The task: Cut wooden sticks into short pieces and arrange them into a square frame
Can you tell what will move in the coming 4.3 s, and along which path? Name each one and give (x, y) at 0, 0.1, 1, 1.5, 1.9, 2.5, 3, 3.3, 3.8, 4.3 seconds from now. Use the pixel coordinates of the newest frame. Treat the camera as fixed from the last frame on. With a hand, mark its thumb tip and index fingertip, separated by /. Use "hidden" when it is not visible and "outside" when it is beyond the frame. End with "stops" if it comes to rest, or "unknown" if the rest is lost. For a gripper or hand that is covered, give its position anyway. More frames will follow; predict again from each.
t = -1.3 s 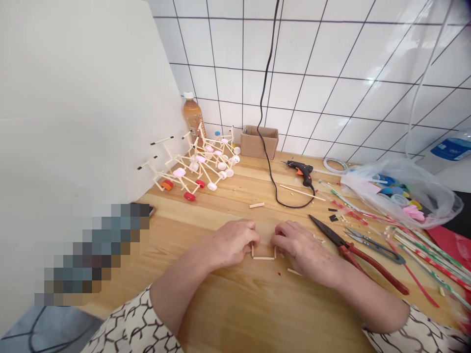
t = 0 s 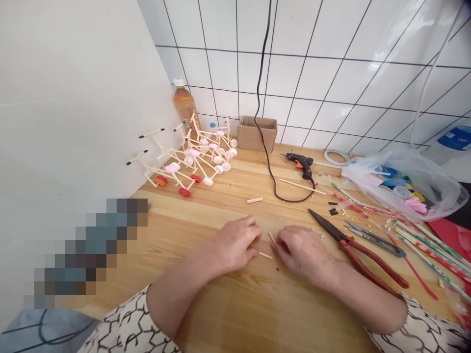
short wooden stick: (264, 255) (264, 255) (266, 251) (244, 226) (234, 212) (237, 212) (230, 213) stops
short wooden stick: (272, 238) (270, 240) (267, 248) (246, 223) (236, 210) (238, 209) (233, 210) stops
longer wooden stick: hidden hidden hidden hidden (305, 251) (305, 251) (305, 251) (305, 252) (306, 251) (322, 262)
short wooden stick: (296, 269) (296, 269) (296, 269) (287, 267) (270, 272) (273, 274) (292, 293) (300, 294) stops
left hand: (256, 253)/(255, 247) (256, 251)/(255, 248) (263, 245)/(261, 251) (239, 222)/(238, 229) (226, 211)/(228, 217) (228, 213)/(234, 215) (260, 225)/(263, 226) (285, 255)/(286, 259) (296, 265)/(293, 269) (293, 259)/(290, 267)
right hand: (277, 243)/(283, 252) (276, 244)/(281, 253) (297, 255)/(297, 258) (294, 264)/(296, 277) (275, 270)/(275, 280) (279, 272)/(279, 280) (302, 293)/(299, 304) (315, 279)/(314, 290) (317, 253)/(316, 262) (336, 259)/(337, 269)

